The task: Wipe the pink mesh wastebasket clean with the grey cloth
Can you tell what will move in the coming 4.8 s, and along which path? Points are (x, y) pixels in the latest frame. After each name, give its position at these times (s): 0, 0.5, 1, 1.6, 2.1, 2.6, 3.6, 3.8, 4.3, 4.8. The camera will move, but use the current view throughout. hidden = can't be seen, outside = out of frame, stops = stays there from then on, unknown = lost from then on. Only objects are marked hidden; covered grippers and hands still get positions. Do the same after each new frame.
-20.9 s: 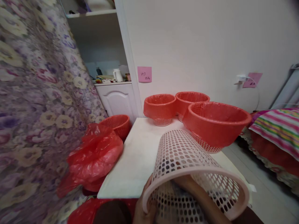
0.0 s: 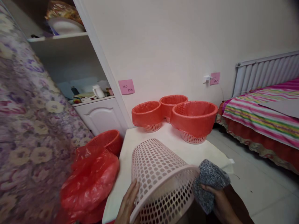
pink mesh wastebasket: hidden hidden (160, 181) (158, 178) (158, 172) (156, 172) (154, 164) (153, 167) (155, 162) (152, 167)
grey cloth: (210, 183) (209, 185) (209, 188) (216, 173) (183, 196) (163, 213) (174, 179) (170, 163) (159, 190) (159, 192)

